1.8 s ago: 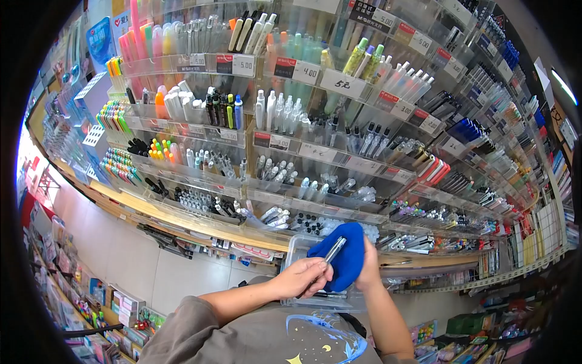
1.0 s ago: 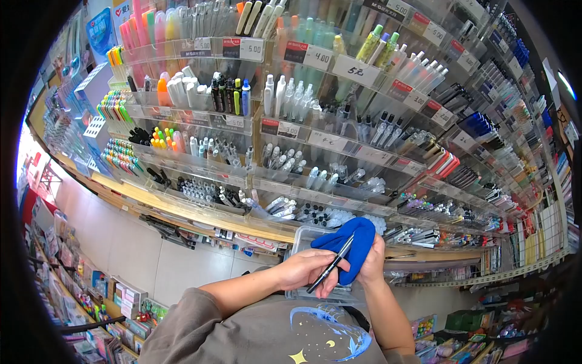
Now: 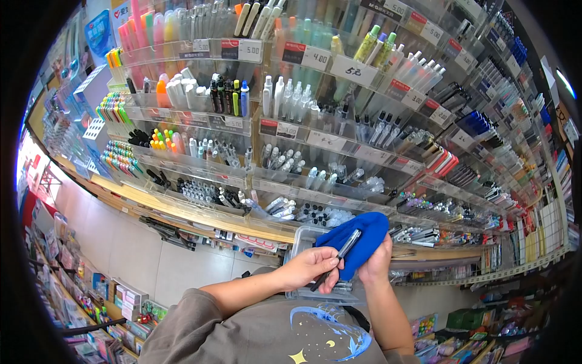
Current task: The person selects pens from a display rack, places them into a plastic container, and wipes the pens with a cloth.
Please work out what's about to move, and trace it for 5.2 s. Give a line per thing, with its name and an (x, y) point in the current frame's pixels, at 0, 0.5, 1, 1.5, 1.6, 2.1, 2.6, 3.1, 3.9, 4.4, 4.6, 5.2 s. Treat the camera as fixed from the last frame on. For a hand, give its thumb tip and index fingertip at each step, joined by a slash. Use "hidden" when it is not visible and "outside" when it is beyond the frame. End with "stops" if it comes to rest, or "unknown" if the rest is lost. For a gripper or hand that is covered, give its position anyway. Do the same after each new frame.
blue cloth: (360, 241) (353, 246) (363, 247) (368, 242) (389, 240) (448, 260) (403, 243) (378, 246) (361, 243) (361, 243) (353, 244) (359, 247)
black pen with clear cap: (336, 260) (334, 265) (338, 260) (337, 257) (340, 254) (339, 255) (337, 255) (336, 256) (331, 244) (331, 249) (326, 256) (334, 259)
white pen with clear cap: hidden hidden hidden hidden hidden hidden hidden (357, 248) (340, 257) (341, 262) (342, 263) (345, 265)
left hand: (337, 258)/(341, 268) (339, 264)/(339, 267) (338, 265)/(340, 267) (336, 258)/(340, 266) (339, 259)/(340, 264) (306, 274)/(308, 272) (322, 274)/(320, 271) (351, 265)/(348, 261) (344, 254)/(347, 249) (346, 259)/(347, 252) (344, 257)/(343, 252) (350, 262)/(352, 255)
right hand: (371, 229)/(368, 220) (356, 241)/(354, 232) (380, 229)/(359, 223) (390, 227)/(381, 221) (427, 223)/(414, 211) (510, 260)/(516, 244) (437, 232)/(416, 216) (379, 239)/(374, 222) (366, 228)/(360, 221) (361, 227)/(356, 224) (344, 245)/(347, 227) (355, 238)/(356, 225)

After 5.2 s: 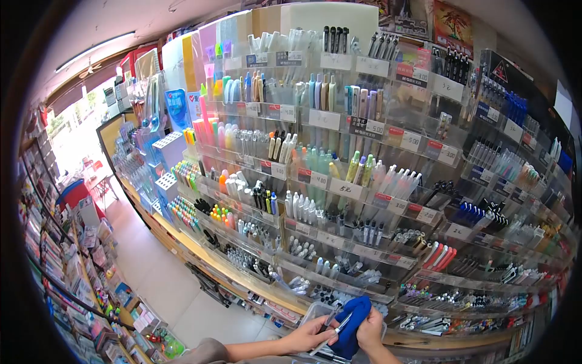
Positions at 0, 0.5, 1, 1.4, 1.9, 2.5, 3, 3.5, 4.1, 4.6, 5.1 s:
blue cloth: (351, 324) (364, 318) (361, 316) (360, 315) (361, 315) (373, 314) (366, 314) (347, 324) (336, 334) stops
black pen with clear cap: (324, 328) (327, 322) (328, 326) (331, 330) (333, 334) (332, 334) (333, 329) (328, 305) (308, 281) (300, 272) (297, 270)
white pen with clear cap: (332, 334) (337, 330) (352, 320) (357, 318) (362, 322) (353, 331) (358, 318) (343, 324) (329, 304) (321, 296) (317, 301)
left hand: (336, 332)/(341, 328) (335, 329)/(341, 327) (337, 332)/(341, 337) (340, 338)/(343, 339) (339, 341)/(336, 339) (338, 340)/(335, 337) (340, 336)/(340, 335) (342, 311)/(345, 305) (323, 283)/(329, 283) (311, 274)/(316, 273) (306, 270)/(312, 272)
right hand: (349, 316)/(352, 306) (374, 305)/(368, 300) (370, 305)/(363, 299) (370, 305)/(360, 303) (377, 301)/(362, 300) (392, 296)/(378, 300) (373, 305)/(362, 299) (344, 311)/(337, 311) (332, 328)/(324, 327) (329, 329)/(321, 327) (352, 323)/(355, 322)

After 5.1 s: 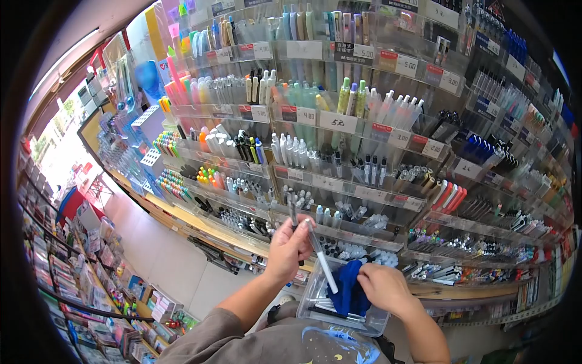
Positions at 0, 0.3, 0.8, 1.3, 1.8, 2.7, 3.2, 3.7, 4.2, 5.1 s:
black pen with clear cap: (295, 223) (335, 262) (350, 294) (351, 301) (382, 261) (388, 22) (385, 22) (385, 23) (383, 32) (384, 32)
white pen with clear cap: (322, 257) (344, 291) (354, 302) (353, 307) (389, 263) (394, 19) (392, 21) (392, 22) (393, 28) (392, 17)
left hand: (305, 222)/(311, 224) (346, 266)/(350, 265) (357, 297)/(363, 304) (359, 300)/(360, 312) (349, 288)/(356, 277) (341, 287)/(347, 284) stops
right hand: (363, 278)/(366, 276) (354, 268)/(352, 259) (374, 277)/(371, 274) (369, 282)/(363, 275) (405, 254)/(404, 243) (385, 6)/(388, 6) (381, 9)/(385, 9) (383, 14)/(385, 14) (390, 16)/(382, 14) outside/(387, 6)

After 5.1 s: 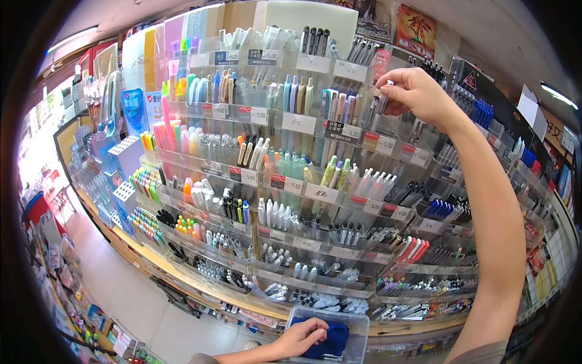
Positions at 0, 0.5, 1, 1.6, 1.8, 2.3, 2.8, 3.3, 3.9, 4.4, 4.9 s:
blue cloth: (333, 338) (333, 338) (333, 338) (333, 338) (333, 338) (327, 333) (421, 319) (423, 315) (401, 320) (368, 322) (360, 319)
white pen with clear cap: (383, 104) (381, 103) (380, 105) (376, 116) stops
bunch of white and grey pens: hidden hidden hidden hidden hidden hidden (329, 352) (329, 352) (332, 346) (307, 307) (300, 304)
right hand: (382, 88)/(380, 91) (380, 90)/(376, 91) (379, 92)/(375, 92) (389, 107)/(388, 94) (361, 261)/(361, 250) (337, 329)/(338, 327) (481, 299)/(479, 280) (472, 293)/(459, 281) (426, 299)/(413, 286) (382, 302)/(374, 296) (321, 312)/(331, 304)

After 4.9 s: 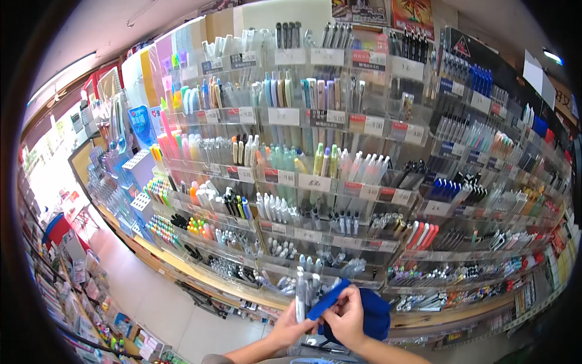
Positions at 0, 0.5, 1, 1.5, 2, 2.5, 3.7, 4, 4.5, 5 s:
blue cloth: (364, 311) (367, 312) (362, 315) (354, 308) (352, 300) (355, 307) (354, 313) (357, 319) (346, 325) (334, 337)
black pen with clear cap: (331, 311) (338, 314) (339, 313) (334, 325) (338, 311) (335, 319) (342, 306) (325, 304) (306, 295) (323, 300)
bunch of white and grey pens: (304, 296) (328, 310) (325, 309) (320, 305) (317, 300) (319, 302) (314, 296) (310, 281) (267, 262) (298, 272)
left hand: (318, 320)/(314, 304) (338, 330)/(336, 318) (336, 326)/(334, 314) (333, 326)/(332, 319) (326, 319)/(327, 313) (329, 322)/(329, 316) (328, 313)/(327, 311) (326, 298)/(322, 296) (289, 273)/(291, 272) (315, 290)/(314, 294)
right hand: (324, 304)/(335, 295) (359, 292)/(356, 289) (361, 288)/(354, 290) (369, 286)/(351, 290) (373, 285)/(359, 277) (355, 296)/(357, 283) (353, 297)/(343, 291) (336, 304)/(326, 301) (320, 322)/(317, 321) (330, 309)/(334, 288)

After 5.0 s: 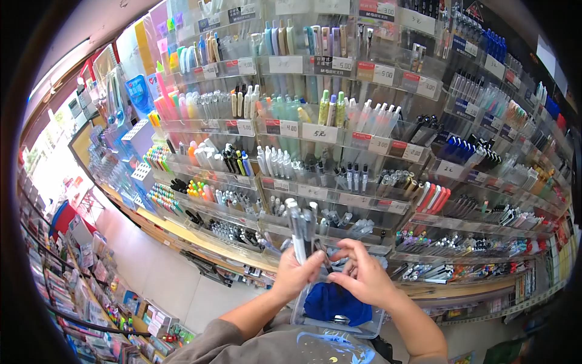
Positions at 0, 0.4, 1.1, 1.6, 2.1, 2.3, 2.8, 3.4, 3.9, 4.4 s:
blue cloth: (336, 304) (336, 304) (336, 304) (336, 304) (336, 304) (336, 304) (327, 305) (342, 285) (338, 291) (347, 282)
black pen with clear cap: (328, 264) (396, 216) (378, 36) (376, 42) (375, 46) stops
bunch of white and grey pens: (302, 233) (316, 256) (317, 265) (319, 265) (317, 265) (313, 259) (311, 256) (310, 257) (319, 262) (324, 264)
left hand: (320, 253)/(318, 257) (330, 277)/(330, 267) (329, 283)/(328, 276) (330, 283)/(329, 276) (329, 283)/(328, 275) (325, 280)/(326, 270) (322, 275)/(325, 259) (321, 274)/(319, 266) (330, 280)/(326, 274) (335, 284)/(333, 279)
right hand: (335, 275)/(340, 250) (395, 214)/(409, 175) (373, 38)/(379, 11) (364, 46)/(358, 15) (364, 36)/(356, 16) (385, 80)/(385, 71) (332, 303)/(335, 294) (359, 263)/(352, 261) (337, 272)/(340, 260) (351, 260)/(352, 248)

